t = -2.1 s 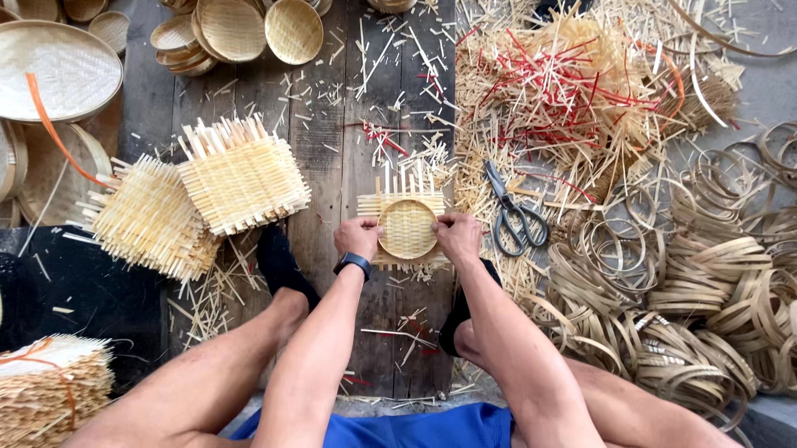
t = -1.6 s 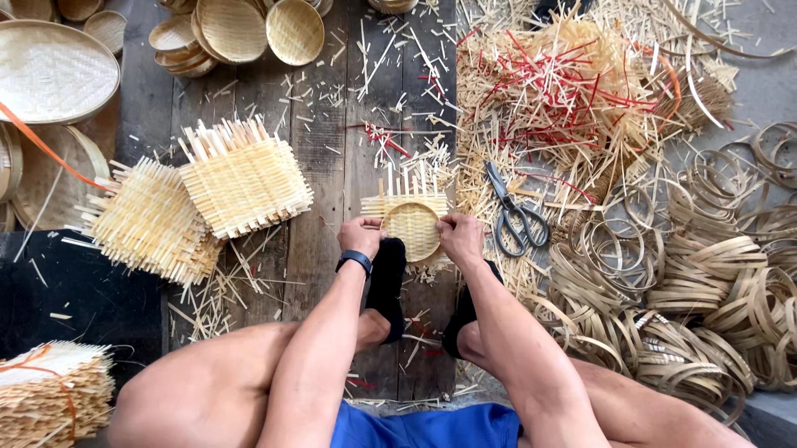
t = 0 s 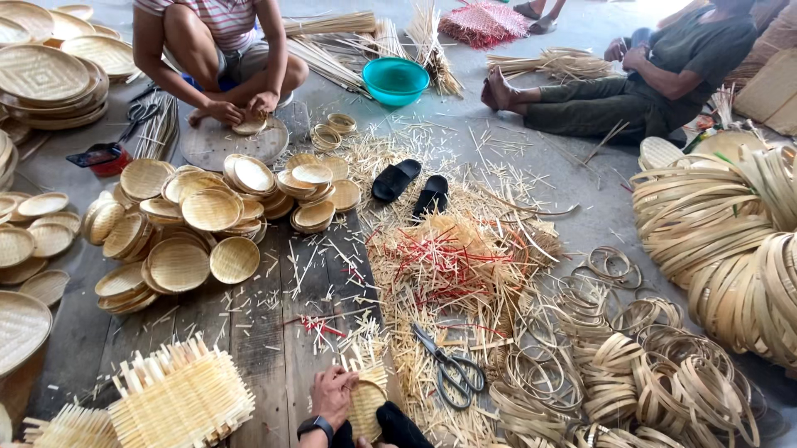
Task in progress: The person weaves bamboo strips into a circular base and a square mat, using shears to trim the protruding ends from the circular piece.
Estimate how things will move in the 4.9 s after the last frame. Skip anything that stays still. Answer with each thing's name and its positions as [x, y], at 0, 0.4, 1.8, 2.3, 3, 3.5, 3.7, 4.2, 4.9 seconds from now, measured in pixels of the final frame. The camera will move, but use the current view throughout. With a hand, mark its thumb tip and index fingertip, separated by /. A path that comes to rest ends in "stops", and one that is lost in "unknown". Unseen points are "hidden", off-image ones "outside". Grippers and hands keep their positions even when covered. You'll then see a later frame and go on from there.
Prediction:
large metal shears: [447, 367] [447, 367] [447, 367] [420, 368] [417, 389] [409, 381] stops
woven bamboo mat: [362, 401] [364, 399] [352, 394] [340, 410] [343, 372] [350, 374] stops
thin bamboo ring: [362, 407] [364, 405] [353, 394] [343, 404] [342, 374] [351, 375] stops
round wooden template with block handle: hidden hidden [353, 393] [343, 404] [342, 375] [352, 376] stops
left hand: [358, 377]/[356, 372] [352, 369]/[353, 373] [357, 422]/[366, 422] [360, 423]/[344, 388] [346, 391]/[339, 358] [343, 389]/[354, 363] [362, 390]/[351, 365] [350, 387]/[354, 366] [355, 388]/[340, 361]
right hand: [351, 416]/[352, 434] [349, 430]/[355, 447] [452, 349]/[463, 349] [438, 395]/[444, 370] [410, 390]/[433, 386] [424, 376]/[428, 365] [412, 378]/[426, 362] [408, 376]/[422, 361] [415, 375]/[426, 368]

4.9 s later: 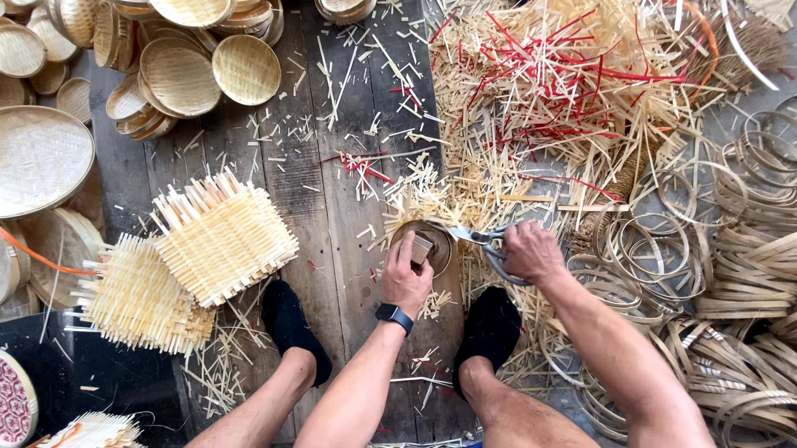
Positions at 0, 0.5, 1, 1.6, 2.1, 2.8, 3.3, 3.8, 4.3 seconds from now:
large metal shears: [487, 241] [486, 241] [479, 243] [486, 242] [481, 244] [479, 252] [490, 250] [498, 241] [496, 228]
round wooden template with block handle: [422, 249] [422, 251] [418, 254] [416, 253] [414, 252] [415, 255] [415, 257] [421, 260] [415, 264]
left hand: [423, 261]/[407, 231] [425, 265]/[420, 233] [428, 266]/[422, 235] [433, 268]/[425, 238] [420, 266]/[417, 235] [430, 259]/[407, 242] [428, 263]/[414, 241] [413, 276]/[426, 250] [390, 248]/[375, 234]
right hand: [501, 246]/[517, 238] [513, 241]/[524, 238] [500, 251]/[512, 242] [498, 251]/[520, 242] [495, 253]/[515, 245] [485, 269]/[510, 249] [496, 265]/[519, 246] [512, 254]/[529, 246] [487, 255]/[505, 229]

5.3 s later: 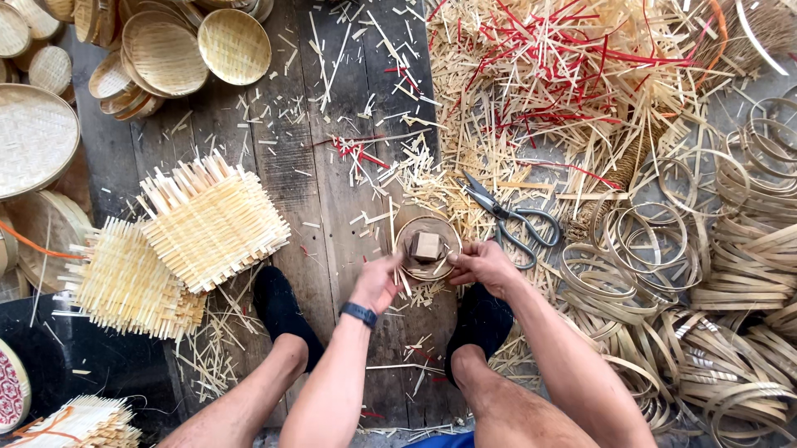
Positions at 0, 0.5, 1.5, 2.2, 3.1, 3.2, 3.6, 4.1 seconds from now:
thin bamboo ring: [426, 248] [424, 247] [334, 109] hidden hidden hidden hidden hidden
round wooden template with block handle: [426, 248] [425, 253] [459, 271] [408, 251] [380, 280] [380, 280] hidden hidden
woven bamboo mat: [215, 225] [215, 225] [215, 225] [215, 225] [268, 208] [354, 220] [411, 244] [414, 241]
woven bamboo mat: hidden hidden hidden hidden [188, 219] [283, 217] stops
left hand: [395, 251]/[403, 251] [404, 260]/[403, 267] [301, 156]/[316, 148] [378, 241]/[370, 228] [227, 232]/[206, 223] [303, 237]/[290, 218] [379, 249]/[369, 238] [382, 246]/[363, 232]
right hand: [449, 254]/[450, 258] [451, 254]/[460, 265] [474, 253]/[470, 255] [437, 246]/[434, 238] [441, 236]/[444, 227] [455, 228]/[440, 230] [445, 237]/[444, 240] [498, 225]/[507, 213]

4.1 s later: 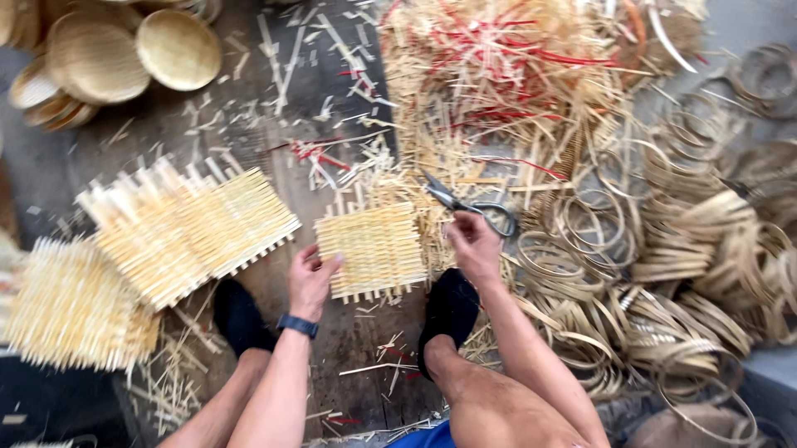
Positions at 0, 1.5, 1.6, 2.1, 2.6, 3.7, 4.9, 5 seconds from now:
thin bamboo ring: hidden [414, 375] [411, 373] [407, 343] [373, 299] [386, 249] stops
left hand: [339, 257]/[318, 245] [349, 253]/[381, 317] [340, 254]/[370, 317] [324, 251]/[364, 296] [326, 253]/[342, 271] [356, 246]/[351, 236] stops
right hand: [448, 228]/[455, 216] [394, 346]/[364, 331] [388, 344]/[364, 326] [367, 303]/[358, 284] [404, 244]/[402, 272] [414, 240]/[418, 236] stops

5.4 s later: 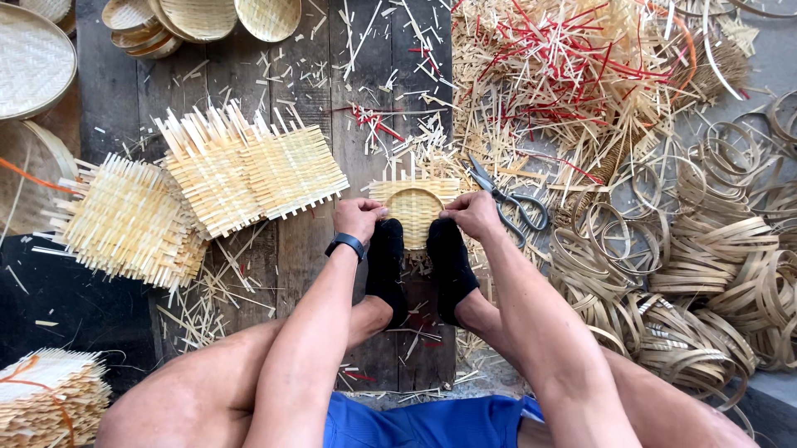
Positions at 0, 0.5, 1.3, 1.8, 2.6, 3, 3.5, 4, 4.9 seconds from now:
large metal shears: [508, 200] [508, 200] [508, 200] [508, 200] [508, 200] [517, 189] [536, 199] [507, 181] [499, 184]
round wooden template with block handle: hidden hidden hidden hidden [411, 211] [412, 211] [415, 192] [419, 196] [416, 202]
woven bamboo mat: [413, 210] [429, 195] [417, 204] [408, 206] [424, 209] [428, 199] [430, 173] [432, 178] [430, 186]
thin bamboo ring: [415, 217] [424, 211] [413, 215] [404, 219] [412, 211] [412, 211] [415, 192] [419, 195] [416, 202]
left hand: [383, 210]/[379, 207] [423, 180]/[422, 175] [411, 180]/[406, 180] [383, 195]/[380, 200] [406, 241]/[420, 235] [419, 233]/[422, 199] [430, 202]/[411, 179] [428, 208]/[415, 186] [422, 211]/[408, 182]
right hand: [442, 215]/[447, 211] [411, 237]/[408, 248] [432, 191]/[440, 201] [399, 182]/[407, 188] [522, 230]/[530, 222] [490, 241]/[505, 222] [483, 259]/[504, 248] [487, 224]/[500, 222] [489, 216]/[503, 207]

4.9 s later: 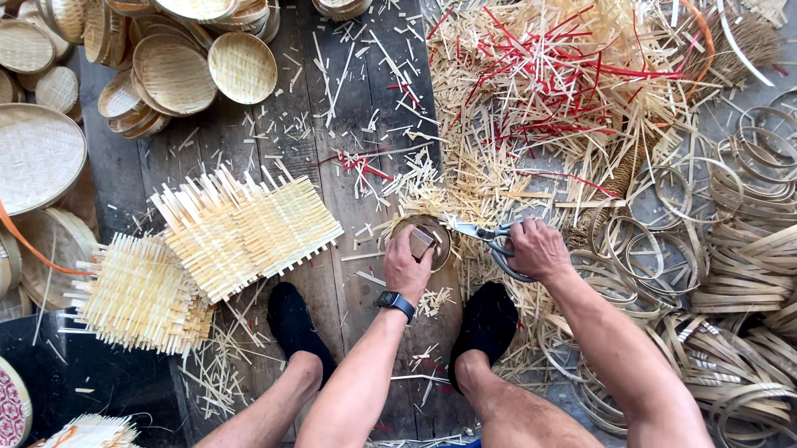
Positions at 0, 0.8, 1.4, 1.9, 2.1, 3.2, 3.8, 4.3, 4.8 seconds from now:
large metal shears: [491, 239] [489, 238] [480, 236] [474, 234] [476, 238] [516, 211] stops
round wooden template with block handle: [421, 243] [422, 247] [422, 247] [422, 249] [420, 249] [427, 259] [432, 260] [427, 259] [444, 260]
thin bamboo ring: [421, 243] [420, 246] [421, 247] [419, 249] [419, 248] [426, 253] [432, 259] [427, 259] [433, 253]
left hand: [429, 251]/[410, 224] [428, 262]/[415, 225] [417, 260]/[432, 235] [435, 261]/[417, 234] [425, 264]/[419, 235] [413, 244]/[405, 232] [414, 240]/[408, 237] [410, 272]/[416, 273] [425, 254]/[425, 243]
right hand: [506, 245]/[523, 232] [509, 241]/[522, 235] [491, 247]/[514, 230] [479, 251]/[506, 224] [489, 250]/[511, 235] [461, 247]/[465, 234] [456, 243]/[454, 244] [450, 265]/[450, 271] [435, 263]/[444, 267]

